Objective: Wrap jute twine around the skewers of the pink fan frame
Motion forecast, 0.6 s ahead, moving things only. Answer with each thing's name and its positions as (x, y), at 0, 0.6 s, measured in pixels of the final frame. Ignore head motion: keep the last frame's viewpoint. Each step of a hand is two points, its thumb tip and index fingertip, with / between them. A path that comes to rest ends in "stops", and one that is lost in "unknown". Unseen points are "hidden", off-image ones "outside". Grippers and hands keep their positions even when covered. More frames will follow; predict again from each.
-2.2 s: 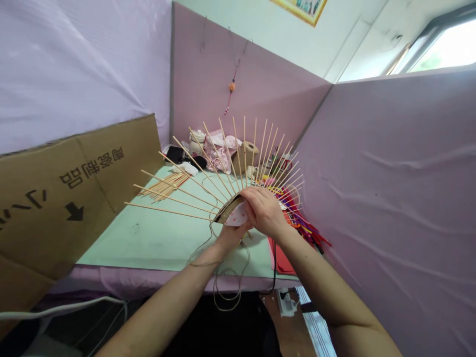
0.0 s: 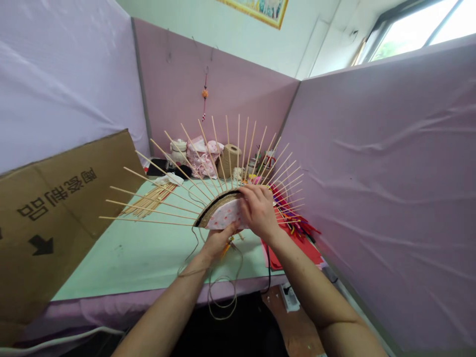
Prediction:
left hand: (254, 219)/(253, 210) (247, 214)/(242, 204)
right hand: (260, 197)/(255, 185) (314, 199)/(318, 188)

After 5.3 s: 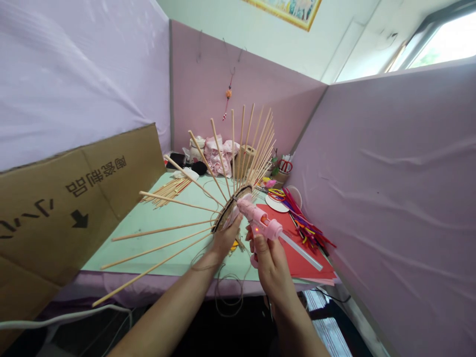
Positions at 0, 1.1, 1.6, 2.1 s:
right hand: (273, 232)/(264, 231) (271, 235)/(262, 236) (270, 238)/(261, 236) (269, 239)/(261, 241)

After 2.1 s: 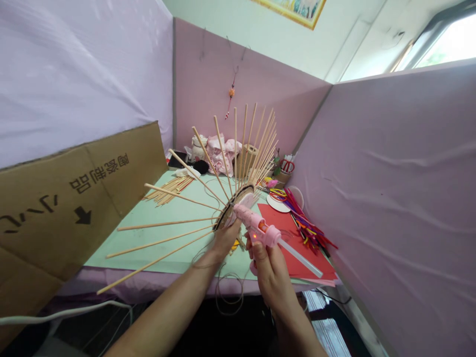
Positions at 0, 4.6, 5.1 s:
pink hot glue gun: (257, 225) (279, 229) (279, 229)
right hand: (271, 238)/(262, 240) (249, 191)/(236, 188) (243, 192)/(235, 188)

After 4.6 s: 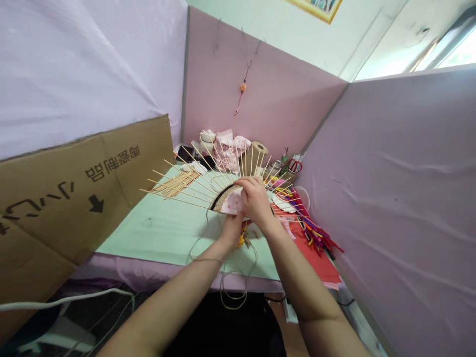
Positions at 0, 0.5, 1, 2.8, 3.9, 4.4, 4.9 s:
left hand: (264, 201)/(260, 196) (266, 205)/(259, 195) (267, 205)/(262, 195) (267, 212)/(263, 204) (260, 213)/(262, 199) (264, 202)/(261, 198) (261, 194)/(263, 188)

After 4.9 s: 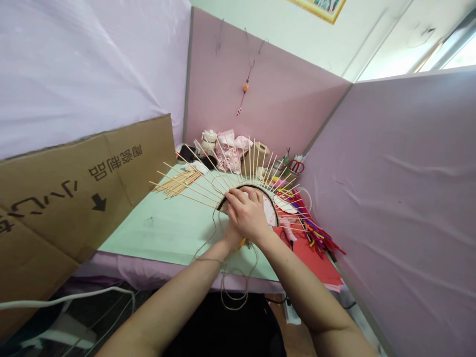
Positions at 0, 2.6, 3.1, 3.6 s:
right hand: (245, 202)/(241, 192) (254, 210)/(254, 189) (238, 221)/(250, 195) (231, 256)/(225, 242)

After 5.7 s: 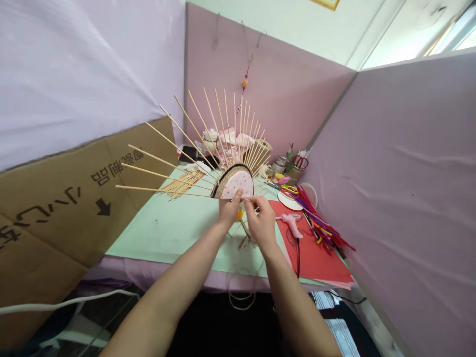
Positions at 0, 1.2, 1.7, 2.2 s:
pink fan frame with wooden skewers and twine: (234, 181) (239, 183) (242, 186) (243, 188)
pink hot glue gun: (291, 223) (294, 203) (261, 218) (255, 218)
left hand: (260, 186)/(254, 182) (266, 190)/(259, 187) (266, 198)/(262, 194) (267, 198)/(266, 195)
right hand: (263, 199)/(260, 202) (305, 204)/(298, 207) (276, 230)/(263, 224) (269, 231)/(261, 221)

